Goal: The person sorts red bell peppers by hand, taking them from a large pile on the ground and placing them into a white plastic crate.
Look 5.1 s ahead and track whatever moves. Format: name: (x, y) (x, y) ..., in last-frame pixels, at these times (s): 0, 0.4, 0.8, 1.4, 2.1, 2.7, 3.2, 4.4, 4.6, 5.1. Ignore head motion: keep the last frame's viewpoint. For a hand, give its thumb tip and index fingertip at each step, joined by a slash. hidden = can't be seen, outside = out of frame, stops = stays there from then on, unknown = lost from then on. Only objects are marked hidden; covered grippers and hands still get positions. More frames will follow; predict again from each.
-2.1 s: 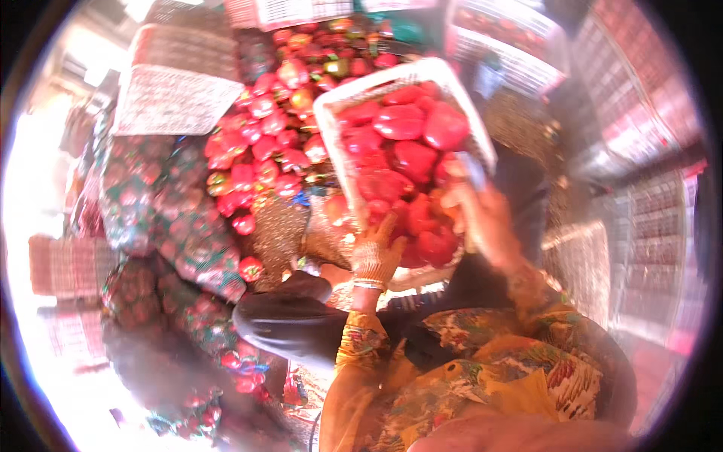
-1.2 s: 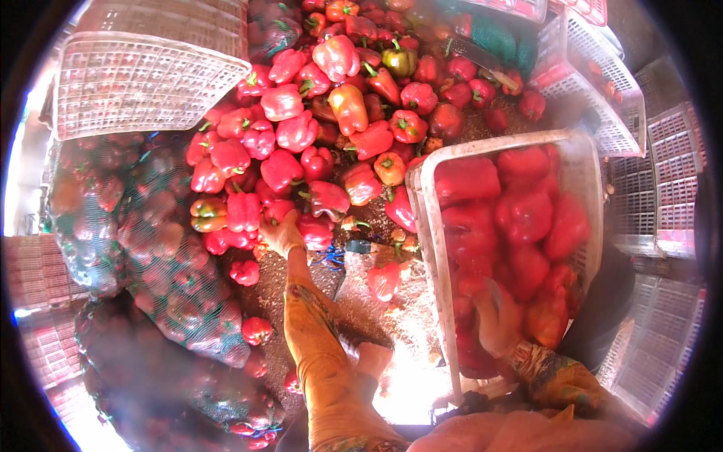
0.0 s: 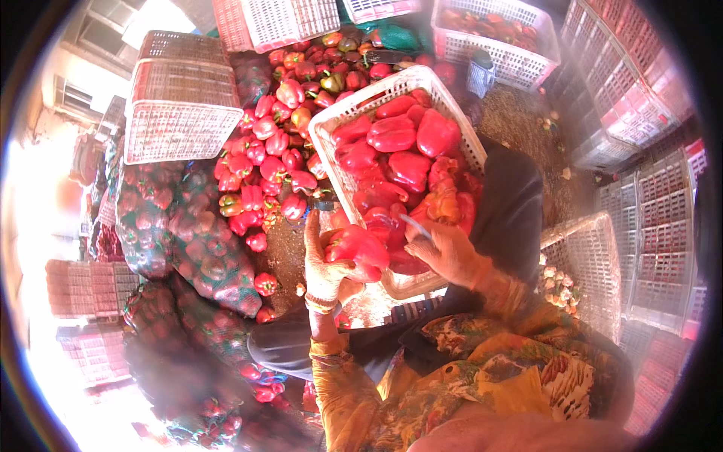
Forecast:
small curved knife: (417, 227) (421, 232) (425, 236) (434, 199) (422, 223) (396, 175) (370, 132) hidden hidden (334, 165)
red bell pepper: (357, 251) (392, 249) (414, 260) (391, 239) (416, 256) (355, 185) (361, 153) stops
red bell pepper: (272, 169) (272, 169) (272, 169) (272, 169) (272, 169) (272, 169) (272, 169) (260, 173) (267, 166) (275, 207)
left hand: (357, 268)/(311, 216) (406, 260)/(366, 232) (412, 274)/(396, 247) (410, 251)/(382, 222) (429, 264)/(416, 227) (381, 194)/(343, 172) (360, 179)/(357, 167) (274, 173)/(254, 188) (284, 169)/(264, 181) (289, 223)/(265, 214)
right hand: (405, 259)/(396, 232) (400, 267)/(399, 219) (424, 265)/(415, 244) (426, 227)/(427, 196) (429, 238)/(417, 241) (556, 243)/(567, 233) (376, 143)/(371, 134) (363, 174)/(367, 178) (368, 176)/(370, 179) (338, 180)/(347, 182)

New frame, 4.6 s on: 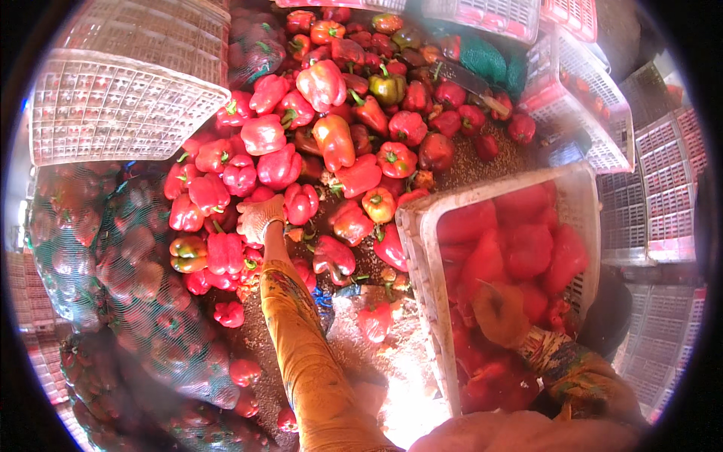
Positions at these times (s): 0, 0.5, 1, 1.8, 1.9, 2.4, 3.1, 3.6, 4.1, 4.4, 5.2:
small curved knife: hidden (455, 295) (503, 422) (542, 411) (540, 413) (529, 421) (516, 431) (562, 385) (662, 300) (641, 283) (547, 226)
red bell pepper: (261, 200) (347, 376) (470, 447) (520, 442) (517, 436) (516, 445) (506, 432) (525, 415) (573, 310) (539, 225) (533, 209)
left hand: (284, 202)/(247, 213) (354, 383)/(282, 336) (480, 442)/(411, 398) (518, 434)/(484, 409) (512, 432)/(484, 411) outside/(497, 426) (486, 426)/(490, 398) (494, 418)/(511, 383) (591, 330)/(578, 279) (555, 224)/(546, 190) (519, 364)/(516, 334)
right hand: (476, 300)/(479, 304) (460, 327)/(461, 319) (503, 438)/(499, 427) (517, 446)/(532, 404) (511, 445)/(523, 403) (539, 425)/(528, 425) (507, 447)/(514, 430) (561, 403)/(543, 391) (663, 319)/(649, 301) (587, 387)/(593, 373) (551, 243)/(548, 236)

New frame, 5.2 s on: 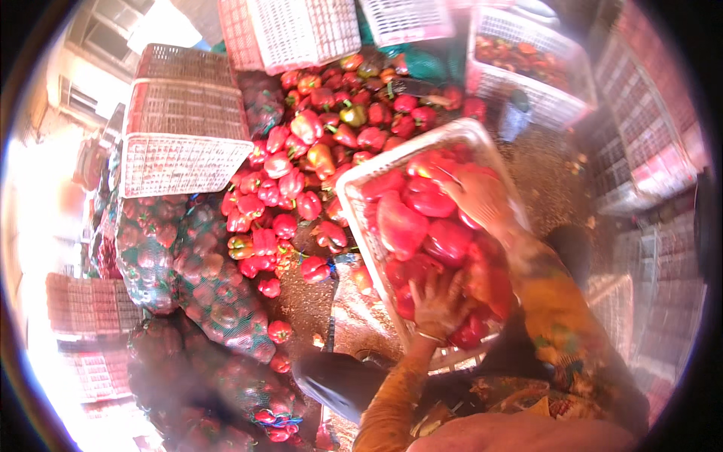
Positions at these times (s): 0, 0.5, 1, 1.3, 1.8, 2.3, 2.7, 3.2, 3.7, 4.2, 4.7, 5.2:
small curved knife: (447, 175) (458, 183) (480, 200) (508, 223) (343, 303) (301, 318) (332, 337) (288, 322) (395, 175) (396, 183) (403, 214) (454, 183)
red bell pepper: hidden hidden (346, 379) (346, 379) (346, 379) (346, 379) (346, 374) (287, 310) (350, 169) (365, 165) (363, 175) (355, 181)
left hand: (475, 302)/(461, 271) (484, 304)/(476, 280) (436, 325)/(424, 311) (361, 403)/(360, 396) (307, 425)/(313, 421) (366, 392)/(372, 398) (343, 374)/(352, 372) (283, 326)/(314, 310) (353, 167)/(353, 163) (366, 146)/(360, 163) (370, 144)/(364, 168) (363, 153)/(365, 167)
right hand: (450, 186)/(459, 183) (462, 189)/(471, 197) (474, 212)/(486, 218) (523, 288)/(535, 299) (475, 353)/(513, 342) (304, 323)/(308, 319) (333, 342)/(341, 339) (299, 327)/(290, 315) (377, 187)/(370, 197) (378, 180)/(370, 190) (385, 206)/(373, 208) (437, 184)/(420, 190)

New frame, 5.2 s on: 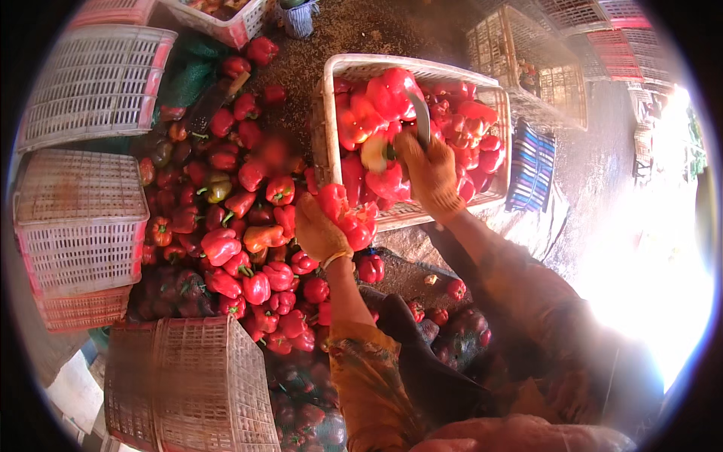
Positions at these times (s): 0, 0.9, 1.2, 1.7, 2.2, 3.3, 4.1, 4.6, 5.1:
small curved knife: (421, 121) (467, 221) (479, 187) (465, 117) hidden hidden (343, 231) (352, 208) (376, 198)
red bell pepper: (347, 216) (383, 78) (417, 64) (407, 84) (401, 82) (362, 93) stops
large red bell pepper: (220, 245) (220, 245) (220, 245) (220, 245) (220, 245) (220, 245) (252, 251) (339, 248) (359, 201)
left hand: (311, 196)/(315, 196) (384, 99)/(358, 67) (407, 56)/(386, 40) (397, 88)/(392, 74) (389, 89)/(384, 70) (299, 231)/(282, 231) (257, 264)/(240, 247) (332, 262)/(320, 215) (348, 197)/(336, 198)
right hand: (414, 137)/(409, 156) (460, 231)/(458, 240) (470, 196)/(468, 195) (450, 125)/(450, 124) (524, 113)/(520, 112) (441, 109)/(434, 116) (333, 248)/(339, 249) (350, 233)/(347, 225) (366, 217)/(357, 213)

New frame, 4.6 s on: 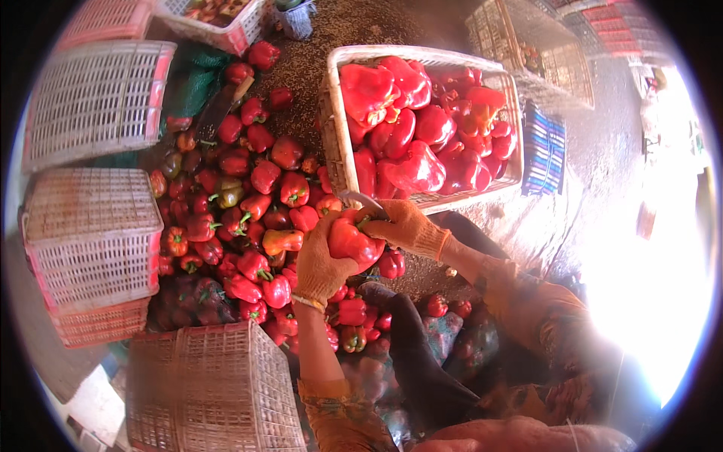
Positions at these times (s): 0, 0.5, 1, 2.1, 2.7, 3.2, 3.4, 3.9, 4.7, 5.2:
small curved knife: (364, 202) (387, 191) (378, 205) (490, 179) (375, 124) (381, 104) (370, 122) (345, 165) (316, 221) (394, 190)
large red bell pepper: (355, 242) (369, 198) (356, 206) (389, 136) (365, 159) hidden hidden hidden (380, 143) (380, 143)
red bell pepper: (304, 218) (304, 218) (304, 218) (304, 218) (304, 218) (304, 218) (304, 218) (304, 218) (303, 223) (353, 232)
left hand: (348, 258)/(332, 212) (359, 191)/(348, 194) (322, 183)/(326, 195) (388, 141)/(377, 130) (396, 184)/(389, 186) (403, 243)/(391, 230) (352, 301)/(337, 290) (333, 321)/(319, 315) (326, 279)/(314, 275) (333, 224)/(336, 215)
right hand: (364, 227)/(361, 220) (378, 211)/(369, 207) (367, 214)/(366, 209) (475, 191)/(465, 185) (368, 132)/(364, 125) (373, 119)/(368, 123) (402, 129)/(396, 131) (326, 242)/(329, 245) (315, 232)/(318, 229) (382, 216)/(379, 220)

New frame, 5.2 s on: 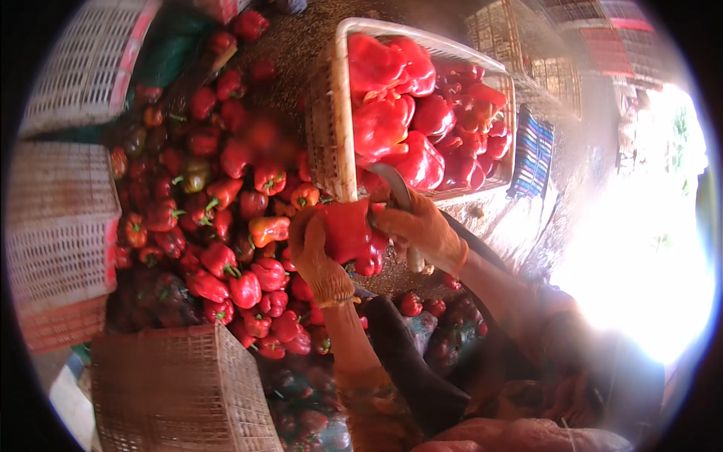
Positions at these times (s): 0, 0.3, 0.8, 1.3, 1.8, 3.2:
small curved knife: (394, 184) (372, 145) (398, 184) (429, 126) (573, 114) (435, 127)
red bell pepper: (347, 231) (354, 177) (353, 171) (344, 184) (350, 193) (401, 154)
left hand: (317, 220)/(319, 210) (327, 157)/(318, 157) (307, 145)/(307, 170) (304, 154)/(298, 160) (295, 168)/(290, 178) (412, 173)/(407, 162)
right hand: (380, 213)/(374, 217) (355, 163)/(353, 179) (377, 191)/(368, 191) (415, 136)/(407, 143) (564, 115)/(553, 119) (427, 128)/(420, 133)

